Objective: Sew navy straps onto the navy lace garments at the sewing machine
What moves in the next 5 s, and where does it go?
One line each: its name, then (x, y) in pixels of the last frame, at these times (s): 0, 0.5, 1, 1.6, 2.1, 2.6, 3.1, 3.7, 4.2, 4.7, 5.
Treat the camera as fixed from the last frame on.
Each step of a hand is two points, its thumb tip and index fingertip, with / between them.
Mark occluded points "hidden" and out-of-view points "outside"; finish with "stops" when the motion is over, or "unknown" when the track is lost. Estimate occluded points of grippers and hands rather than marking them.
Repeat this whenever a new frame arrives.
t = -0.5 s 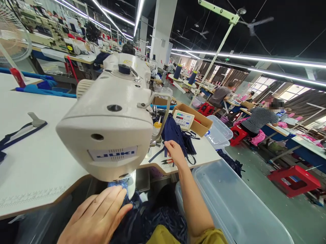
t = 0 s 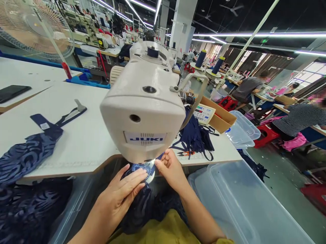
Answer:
navy lace garment: (140, 193) (141, 196) (143, 198) (146, 200) (148, 200) (147, 201) (147, 203) (149, 201) (149, 200) (146, 203) (148, 201)
left hand: (141, 191)/(147, 176) (141, 188)/(148, 176) (140, 186)/(149, 174) (147, 181)/(151, 171) (148, 177)/(152, 168) (148, 180)/(149, 168) (148, 182)/(150, 170) (149, 180)/(152, 169) (147, 181)/(151, 168) (144, 180)/(149, 170) (145, 184)/(153, 173)
right hand: (155, 162)/(160, 159) (154, 162)/(156, 158) (153, 163)/(155, 158) (153, 154)/(151, 151) (151, 151)/(145, 147) (150, 152)/(144, 146) (147, 152)/(141, 145) (150, 153)/(143, 147) (149, 152)/(144, 143) (151, 152)/(145, 147) (152, 177)/(155, 183)

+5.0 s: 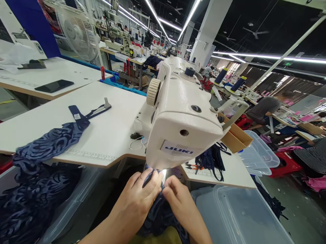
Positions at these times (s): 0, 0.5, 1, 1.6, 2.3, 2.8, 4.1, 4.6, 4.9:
navy lace garment: (157, 209) (159, 225) (156, 202) (162, 201) (163, 188) (163, 188) (152, 175) (150, 177) (148, 176)
left hand: (156, 190)/(164, 180) (156, 215)/(143, 230) (147, 196)/(160, 183) (159, 187)/(164, 176) (156, 194)/(162, 180) unknown
right hand: (163, 185)/(164, 191) (164, 199)/(159, 204) (160, 175)/(164, 178) (168, 170)/(168, 169) (175, 171)/(175, 172) (191, 180)/(192, 186) (168, 172)/(160, 167) (168, 169)/(161, 175) (168, 169)/(161, 173)

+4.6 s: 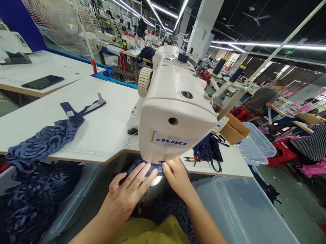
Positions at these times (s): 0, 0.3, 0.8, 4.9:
left hand: (141, 185)/(157, 172) (142, 187)/(158, 173) (144, 187)/(157, 172) (132, 213)/(127, 217)

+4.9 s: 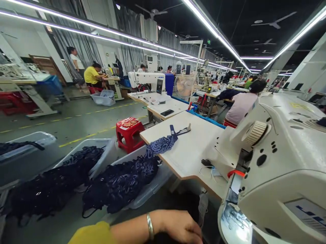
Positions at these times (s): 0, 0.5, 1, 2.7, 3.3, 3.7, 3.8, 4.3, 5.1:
left hand: outside (159, 178)/(160, 178) (209, 195)/(208, 201) outside outside outside outside outside outside

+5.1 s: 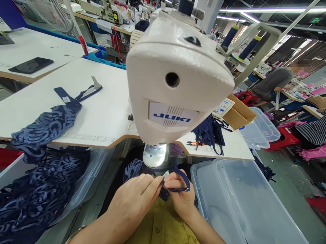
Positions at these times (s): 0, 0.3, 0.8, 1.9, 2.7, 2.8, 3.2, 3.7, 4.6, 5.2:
navy lace garment: (145, 178) (142, 175) (154, 163) (140, 150) (135, 145) (136, 145) (124, 154) (135, 159) (127, 161) (101, 165)
navy strap: (183, 179) (184, 180) (166, 150) (163, 153) (162, 152) (162, 152) (163, 153) (159, 151) hidden hidden
navy lace garment: hidden hidden hidden hidden hidden hidden hidden hidden (170, 187) (183, 179)
left hand: (158, 189)/(162, 180) (157, 188)/(162, 180) (149, 166)/(160, 155) (156, 163)/(161, 154) (157, 162)/(161, 151) (157, 163)/(160, 151) (159, 167)/(158, 152) (147, 165)/(138, 153) (132, 169)/(131, 163) (171, 187)/(172, 192)
right hand: (166, 184)/(165, 188) (166, 184)/(164, 188) (162, 157)/(160, 149) (165, 141)/(160, 141) (162, 139)/(155, 135) (162, 138)/(155, 134) (162, 144)/(155, 142) (163, 141)/(162, 143) (170, 181)/(173, 184) (193, 175)/(190, 177)

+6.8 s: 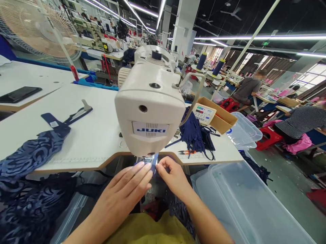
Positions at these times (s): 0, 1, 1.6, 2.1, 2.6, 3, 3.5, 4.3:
navy lace garment: (160, 182) (163, 184) (163, 184) (160, 186) (170, 188) (154, 187) (155, 193) (152, 190)
left hand: (146, 187)/(151, 175) (144, 179)/(148, 166) (145, 179)/(147, 166) (143, 180)/(144, 165) (149, 181)/(148, 165) (90, 178)/(91, 167) (138, 186)/(154, 172) (131, 184)/(147, 168)
right hand: (158, 165)/(160, 170) (157, 158)/(155, 166) (157, 158)/(154, 165) (159, 157)/(155, 153) (171, 170)/(170, 171) (161, 167)/(159, 170) (159, 160)/(159, 159) (159, 156)/(158, 159)

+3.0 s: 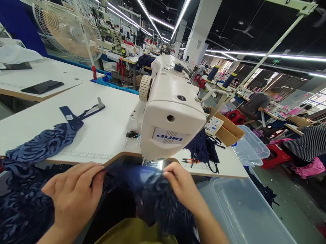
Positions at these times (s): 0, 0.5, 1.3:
navy lace garment: (158, 193) (158, 200) (156, 196)
left hand: (99, 174)/(102, 164) (143, 189)/(160, 178) (136, 186)/(153, 172)
right hand: (167, 173)/(164, 176) (165, 165)/(164, 164) (165, 161)/(164, 164)

